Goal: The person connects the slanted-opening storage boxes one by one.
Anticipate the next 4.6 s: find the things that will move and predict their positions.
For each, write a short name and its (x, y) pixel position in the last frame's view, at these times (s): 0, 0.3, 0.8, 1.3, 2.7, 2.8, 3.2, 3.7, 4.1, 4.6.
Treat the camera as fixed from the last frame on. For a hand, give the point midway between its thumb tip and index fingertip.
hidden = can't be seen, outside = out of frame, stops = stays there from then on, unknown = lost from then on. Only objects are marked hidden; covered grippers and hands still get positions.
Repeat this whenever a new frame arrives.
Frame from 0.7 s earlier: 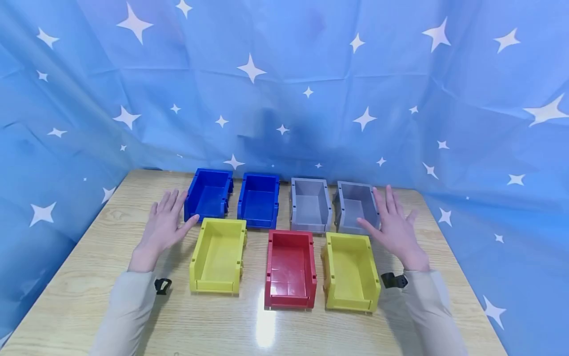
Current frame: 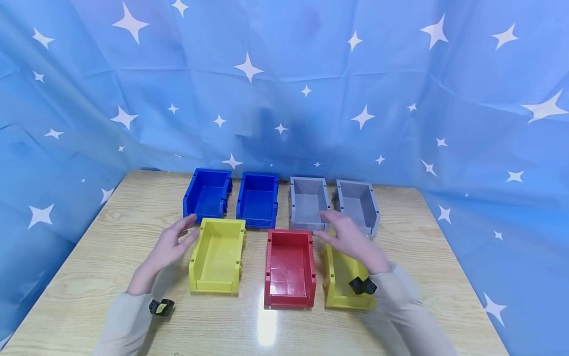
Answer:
red storage bin: (290, 269) (290, 269) (290, 269) (290, 268) (286, 269) (286, 269) (287, 265) (277, 254) (271, 248) (268, 247)
left hand: (203, 224) (206, 232) (208, 237) stops
right hand: (322, 223) (312, 230) (309, 240) (310, 241) (308, 248) (307, 248) (309, 245) (303, 235) (297, 232) (295, 232)

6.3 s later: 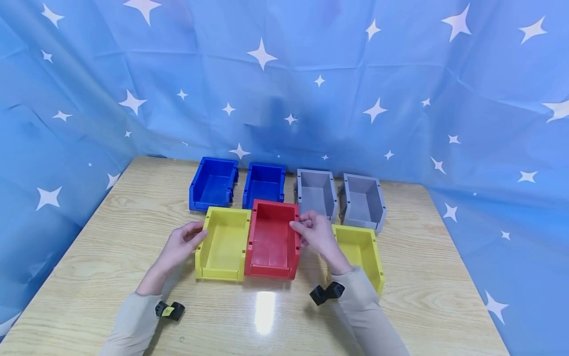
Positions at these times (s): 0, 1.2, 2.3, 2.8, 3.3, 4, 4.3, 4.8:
right hand: (301, 223) (248, 224) (243, 233) (243, 235) unknown

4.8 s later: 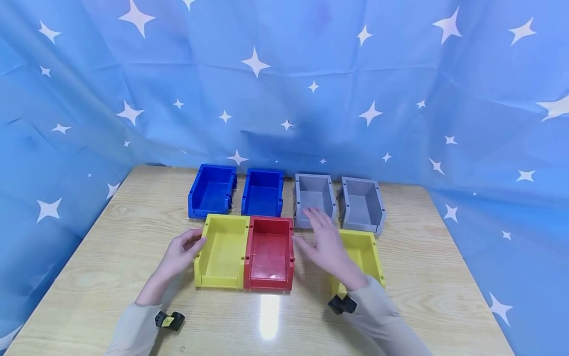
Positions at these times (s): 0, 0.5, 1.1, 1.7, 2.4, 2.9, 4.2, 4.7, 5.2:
yellow storage bin: (357, 268) (357, 268) (357, 268) (356, 268) (352, 266) (346, 261) (322, 247) stops
right hand: (305, 223) (350, 228) (381, 243) (383, 248) (383, 248) (376, 242) (350, 224) stops

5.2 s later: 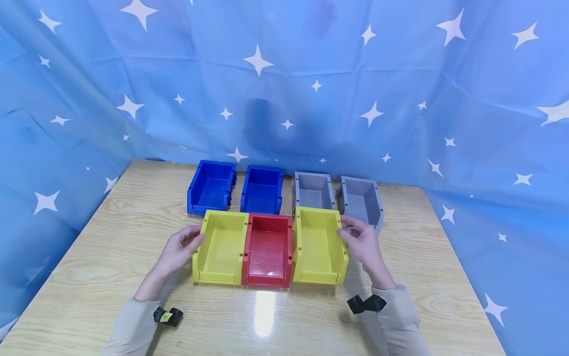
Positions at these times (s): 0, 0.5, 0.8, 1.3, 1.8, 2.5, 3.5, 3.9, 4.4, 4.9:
right hand: (347, 224) (310, 229) (302, 231) (299, 233) (298, 236) (297, 240) (345, 207) (373, 197) (388, 191) (387, 193)

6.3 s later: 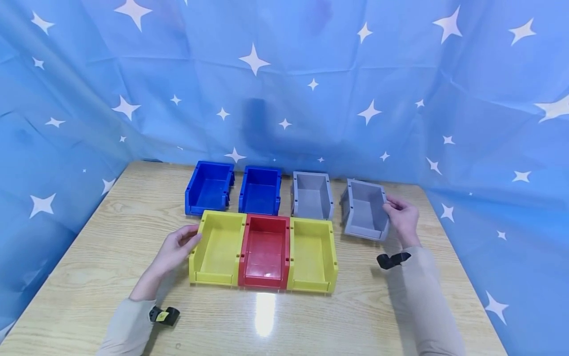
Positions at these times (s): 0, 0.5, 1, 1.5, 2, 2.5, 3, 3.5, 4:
gray storage bin: (366, 209) (377, 219) (373, 239) (367, 249) stops
right hand: (394, 201) (408, 209) (405, 227) (399, 236) (399, 237) (400, 238) (399, 236) (350, 239) (347, 240)

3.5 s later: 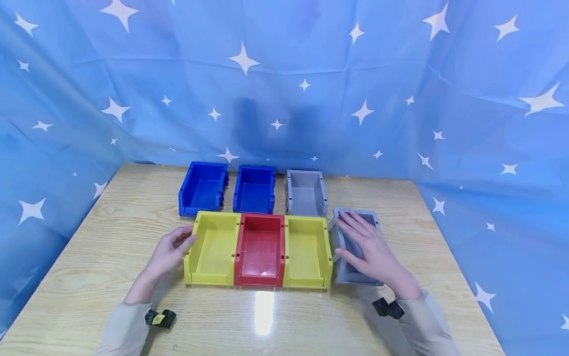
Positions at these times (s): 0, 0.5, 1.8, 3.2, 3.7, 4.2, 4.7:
gray storage bin: (358, 245) (358, 246) (355, 250) stops
right hand: (344, 236) (341, 236) (335, 241) (333, 245) (332, 246) (340, 217) (333, 183)

